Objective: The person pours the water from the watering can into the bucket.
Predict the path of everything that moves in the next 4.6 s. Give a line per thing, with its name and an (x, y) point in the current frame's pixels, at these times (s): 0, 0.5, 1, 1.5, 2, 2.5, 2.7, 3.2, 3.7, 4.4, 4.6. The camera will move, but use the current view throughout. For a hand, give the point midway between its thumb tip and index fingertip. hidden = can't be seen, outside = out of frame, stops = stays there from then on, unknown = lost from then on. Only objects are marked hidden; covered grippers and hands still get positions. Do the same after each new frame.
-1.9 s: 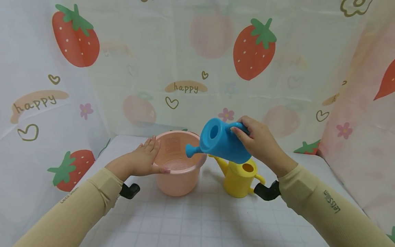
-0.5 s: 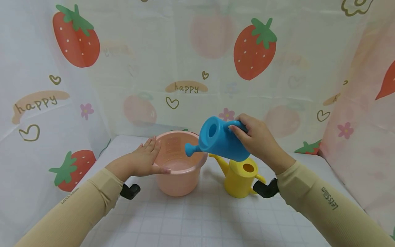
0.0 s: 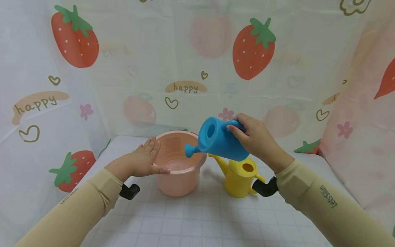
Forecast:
blue watering can: (223, 139) (224, 138) (224, 137) (224, 136) (225, 135) (222, 135) (220, 134) (218, 134) stops
right hand: (225, 127) (226, 126) (225, 125) (225, 124) (224, 122) (219, 123) (216, 123) (213, 124) (211, 124) stops

